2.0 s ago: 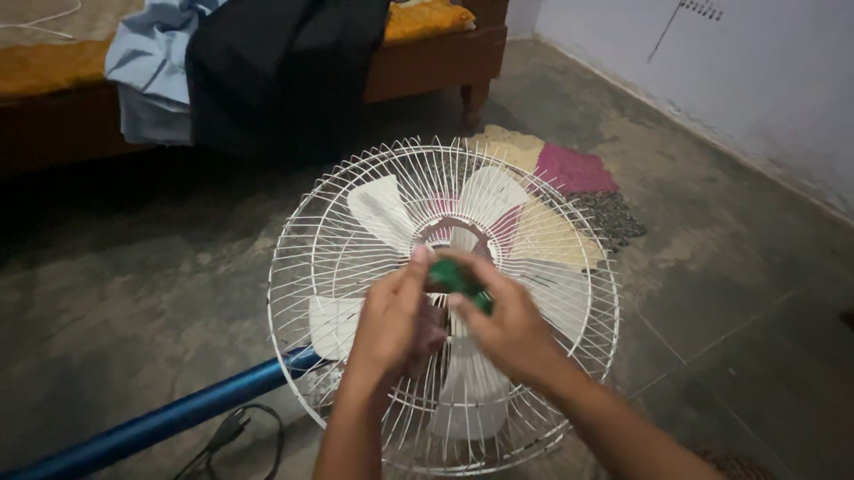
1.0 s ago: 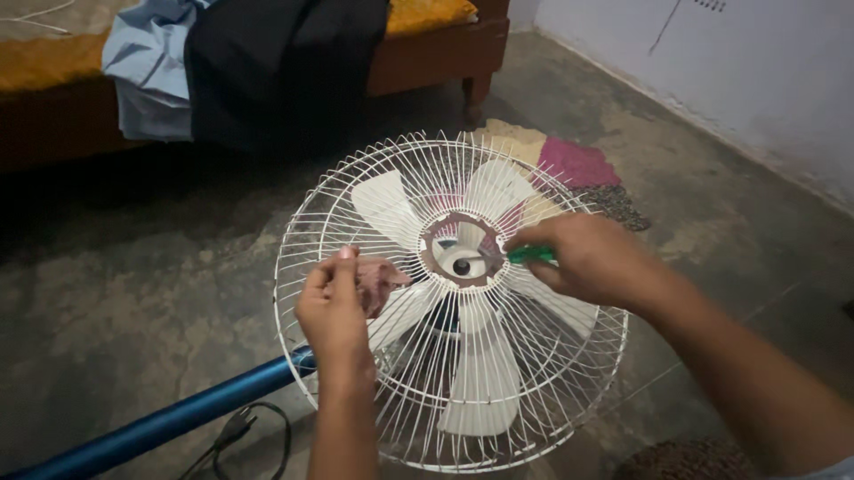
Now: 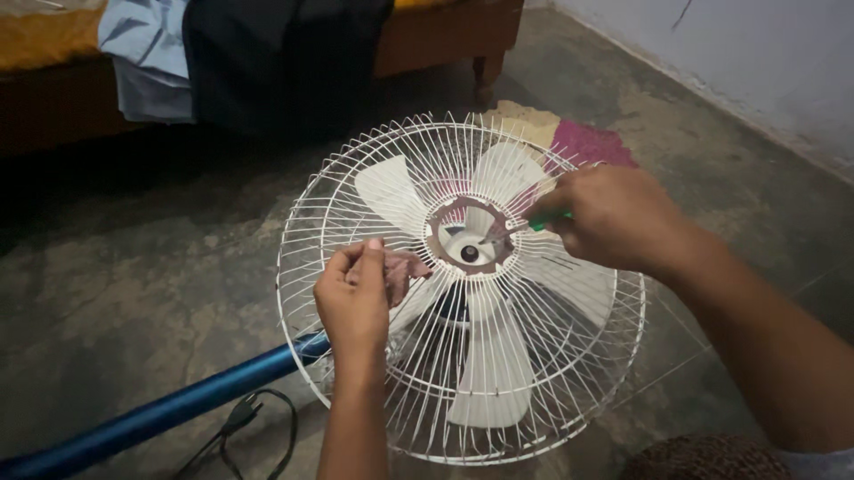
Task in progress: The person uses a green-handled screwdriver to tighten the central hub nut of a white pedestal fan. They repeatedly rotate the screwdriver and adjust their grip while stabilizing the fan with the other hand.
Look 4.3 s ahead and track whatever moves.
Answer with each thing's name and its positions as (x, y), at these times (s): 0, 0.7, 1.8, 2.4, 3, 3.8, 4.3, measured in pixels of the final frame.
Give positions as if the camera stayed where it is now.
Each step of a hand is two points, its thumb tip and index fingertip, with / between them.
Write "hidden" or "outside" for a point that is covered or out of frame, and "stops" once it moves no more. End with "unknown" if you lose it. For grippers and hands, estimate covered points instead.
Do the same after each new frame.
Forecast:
green-handled screwdriver: (534, 224) (514, 223) (509, 222) (485, 211) (493, 223) (501, 226) (497, 228)
small pink rag: (402, 275) (406, 272) (401, 273) (406, 274) (407, 275) (405, 274) (423, 279)
left hand: (373, 242)/(383, 247) (377, 238)/(383, 246) (376, 242)/(383, 252) (380, 241)/(385, 248) (378, 242)/(384, 249) (380, 241)/(386, 249) (410, 246)/(410, 240)
right hand: (558, 228)/(526, 216) (548, 222)/(509, 215) (541, 232)/(517, 222) (496, 223)/(483, 211) (509, 238)/(495, 224) (539, 236)/(509, 227) (521, 240)/(505, 228)

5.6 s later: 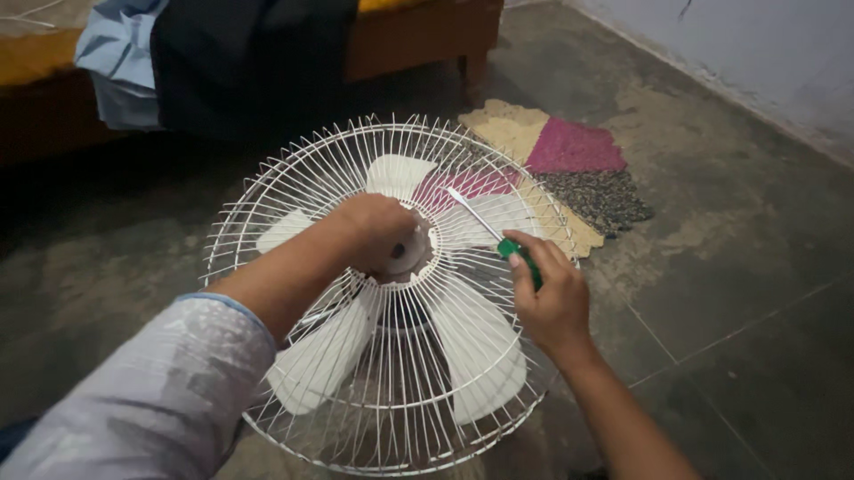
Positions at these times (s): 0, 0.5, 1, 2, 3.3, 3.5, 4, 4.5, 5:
green-handled screwdriver: (503, 244) (507, 246) (512, 245) (407, 281) (259, 279) (264, 277) (266, 272) (288, 237) (288, 237)
left hand: (390, 268)/(395, 246) (395, 266)/(393, 242) (393, 254)/(394, 235) (402, 263)/(408, 212) (323, 268)/(332, 244) (327, 270)/(334, 246) (319, 274)/(331, 230) (307, 249)/(284, 202) (349, 244)/(278, 187)
right hand: (517, 258)/(509, 232) (516, 256)/(508, 235) (517, 256)/(511, 233) (440, 270)/(429, 235) (401, 262)/(398, 257) (400, 263)/(403, 258) (382, 251)/(385, 241) (398, 245)/(423, 177) (401, 255)/(434, 180)

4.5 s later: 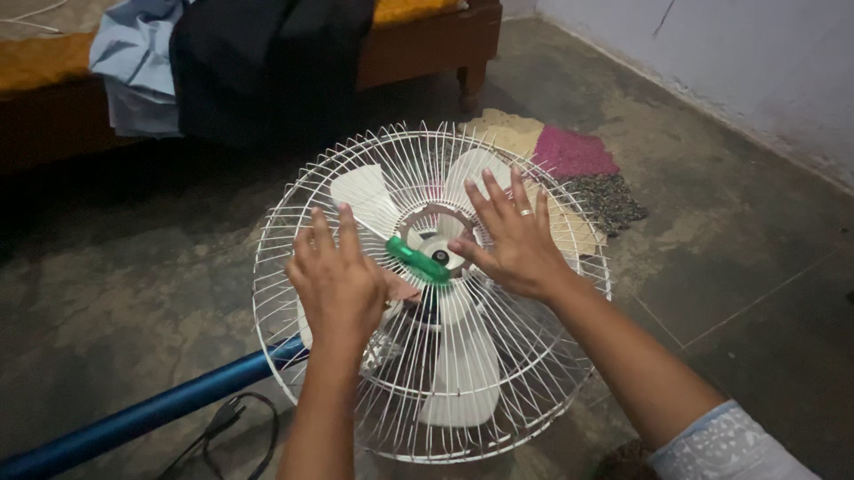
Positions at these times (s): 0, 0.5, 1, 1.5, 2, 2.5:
green-handled screwdriver: (398, 248) (398, 248) (398, 248) (398, 248) (398, 248) (402, 231)
left hand: (365, 251)/(340, 205) (411, 244)/(337, 190) (412, 243)/(339, 193) (408, 242)/(338, 196) stops
right hand: (454, 245)/(470, 182) (456, 255)/(479, 186) (455, 257)/(475, 190) (453, 257)/(468, 194) (439, 256)/(440, 234) (429, 255)/(437, 228)

